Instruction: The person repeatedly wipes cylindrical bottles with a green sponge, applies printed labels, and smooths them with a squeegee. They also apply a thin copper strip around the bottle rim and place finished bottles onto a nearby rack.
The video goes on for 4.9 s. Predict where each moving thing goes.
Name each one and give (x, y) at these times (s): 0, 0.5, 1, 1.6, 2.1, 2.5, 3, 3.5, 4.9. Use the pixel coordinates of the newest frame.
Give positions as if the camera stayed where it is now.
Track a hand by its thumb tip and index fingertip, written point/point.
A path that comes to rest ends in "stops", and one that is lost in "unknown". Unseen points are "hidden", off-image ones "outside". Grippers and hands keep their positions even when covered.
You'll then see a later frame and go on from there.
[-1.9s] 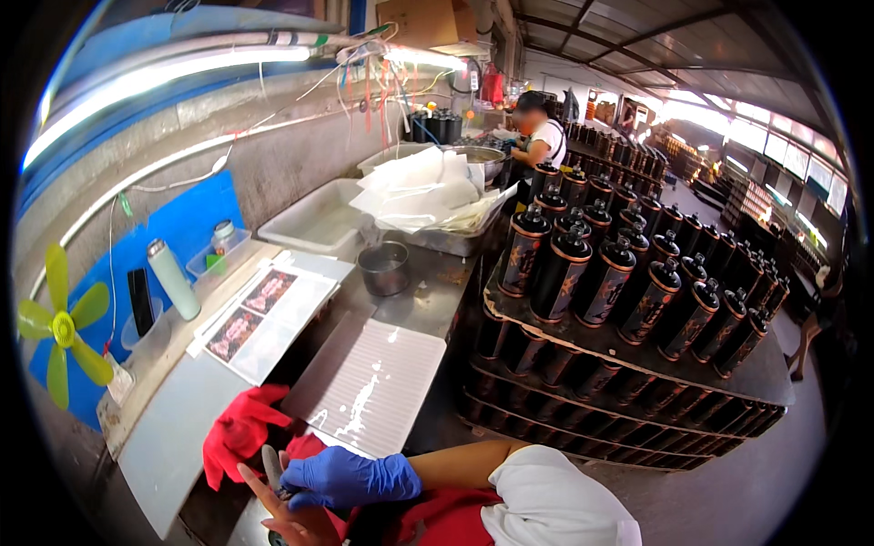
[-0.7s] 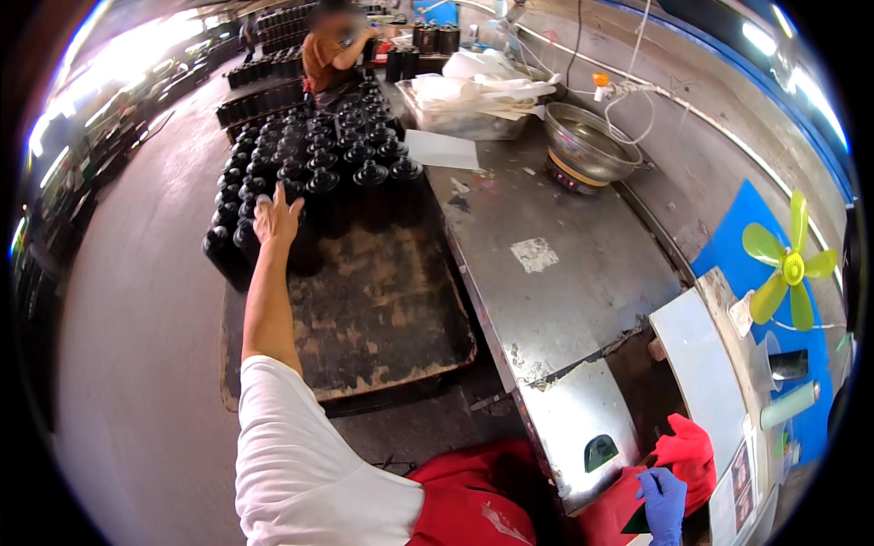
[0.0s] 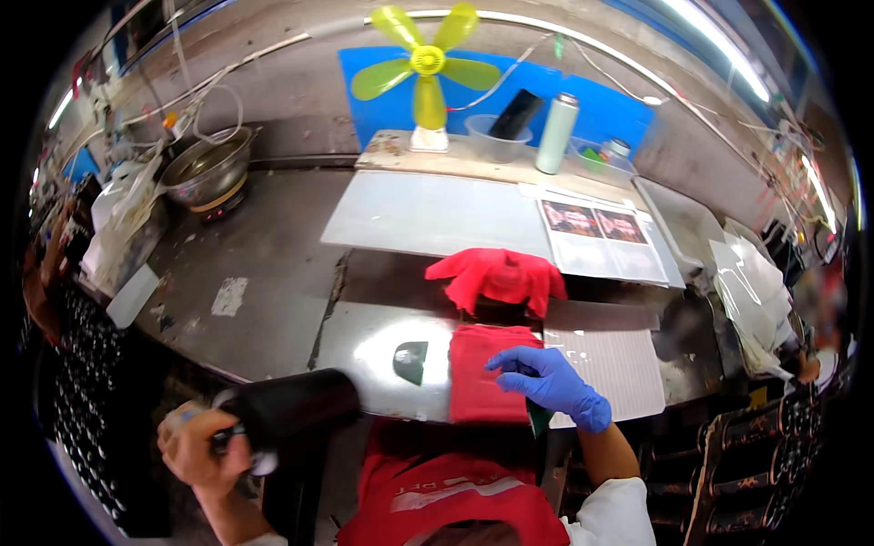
black cylindrical bottle: (287, 412) (507, 323) (499, 333) (505, 329) (509, 298) (509, 298) (509, 298) (509, 298) (509, 309)
printed black and gold label: (620, 227) (620, 227) (623, 239) (615, 220) (528, 351) (518, 344) (546, 338) (508, 329) (508, 324)
green squeegee: (538, 415) (616, 343) (654, 264) (635, 260) (597, 346) (566, 344) (609, 377) (559, 338) (551, 379)
left hand: (239, 424)/(220, 419) (512, 256)/(502, 250) (507, 345)/(478, 313) (513, 341)/(482, 303) (457, 318)/(497, 323) (503, 324)/(502, 298) (507, 360)/(492, 355) (480, 298)/(478, 298) (485, 320)/(471, 298)
right hand: (503, 383)/(495, 365) (599, 301)/(599, 294) (644, 243)/(651, 251) (633, 221)/(634, 216) (559, 307)/(556, 303) (544, 311)/(543, 304) (582, 354)/(587, 346) (536, 300)/(535, 305) (536, 340)/(533, 344)

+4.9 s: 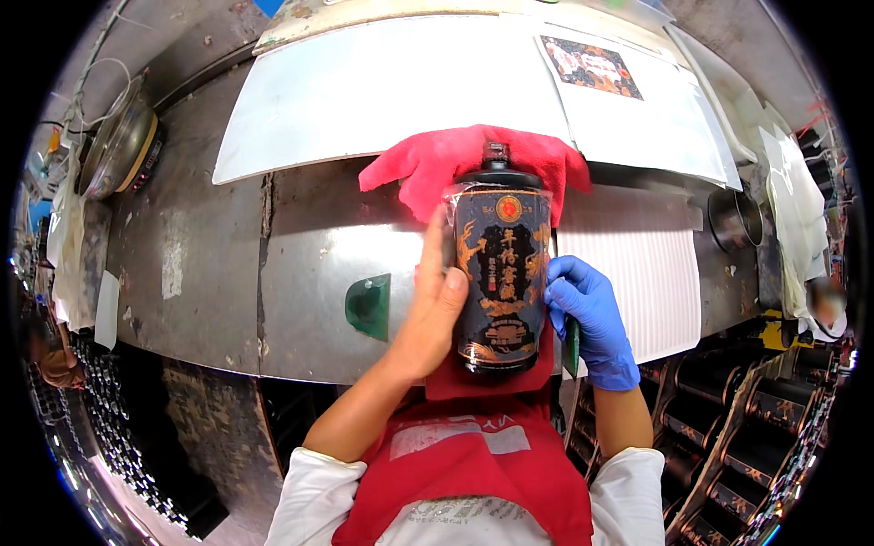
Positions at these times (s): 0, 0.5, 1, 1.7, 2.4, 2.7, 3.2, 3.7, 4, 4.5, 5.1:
black cylindrical bottle: (500, 266) (502, 283) (520, 272) (520, 268) (494, 260) (498, 260) (495, 266) (501, 264) (498, 272) (520, 273) (508, 274)
printed black and gold label: (501, 277) (501, 285) (513, 279) (526, 279) (497, 268) (501, 268) (496, 277) (502, 275) (500, 281) (553, 270) (523, 276)
green squeegee: (571, 344) (574, 350) (573, 388) (579, 326) (557, 280) (578, 271) (511, 215) (594, 140) (597, 295) (607, 333) (591, 347)
left hand: (459, 271)/(440, 214) (477, 305)/(452, 220) (498, 301)/(492, 220) (470, 263)/(430, 196) (459, 211)/(449, 198) (462, 208)/(453, 195) (457, 212)/(452, 199) (377, 304)/(358, 275) (494, 356)/(441, 243) (524, 387)/(460, 281) (500, 380)/(439, 280)
right hand: (550, 281)/(546, 278) (554, 289)/(546, 282) (536, 333)/(537, 333) (554, 264)/(555, 246) (532, 206)/(543, 208) (584, 188)/(551, 208) (524, 228)/(514, 187) (594, 154)/(592, 120) (596, 252)/(569, 246) (566, 279)/(542, 279) (567, 298)/(541, 288)

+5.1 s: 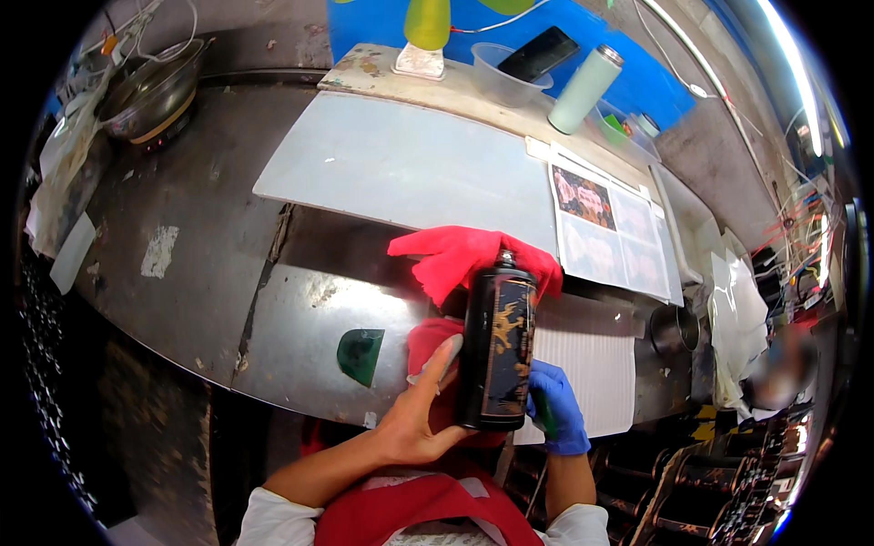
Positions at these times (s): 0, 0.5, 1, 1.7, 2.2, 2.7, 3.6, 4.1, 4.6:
black cylindrical bottle: (497, 344) (486, 341) (484, 341) (494, 341) (496, 336) (491, 337) (549, 322) (549, 322) (491, 336)
printed black and gold label: (508, 347) (474, 338) (481, 344) (495, 350) (497, 345) (491, 345) (577, 396) (548, 348) (568, 318)
green squeegee: (544, 414) (500, 460) (501, 459) (499, 426) (499, 445) (538, 438) (613, 419) (584, 346) (588, 360)
left hand: (473, 428)/(444, 339) (452, 424)/(429, 318) (451, 419)/(413, 321) (489, 318)/(478, 260) (487, 317)/(478, 256) (469, 292)/(460, 281) (558, 369)/(565, 342) (460, 335)/(461, 315) (475, 434)/(453, 321)
right hand: (529, 373)/(508, 364) (498, 413)/(505, 364) (501, 407)/(503, 364) (471, 430)/(502, 367) (480, 425)/(506, 364) (479, 429)/(504, 366) (596, 380)/(598, 373) (560, 324)/(582, 287) (590, 318)/(593, 314)

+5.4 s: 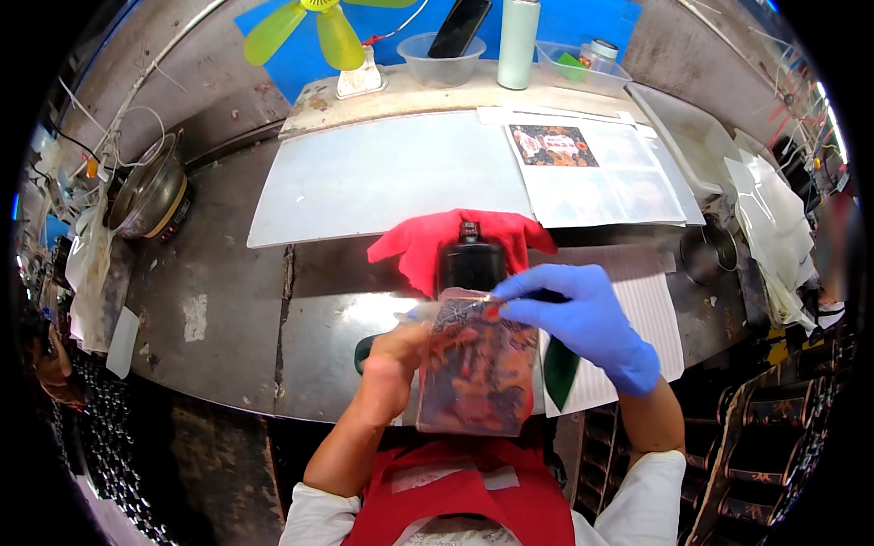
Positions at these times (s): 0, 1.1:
printed black and gold label: (478, 363) (473, 323)
green squeegee: (559, 369) (542, 326)
left hand: (416, 355)/(457, 320) (431, 274)/(427, 269)
right hand: (510, 316)/(502, 296) (506, 271)/(508, 278)

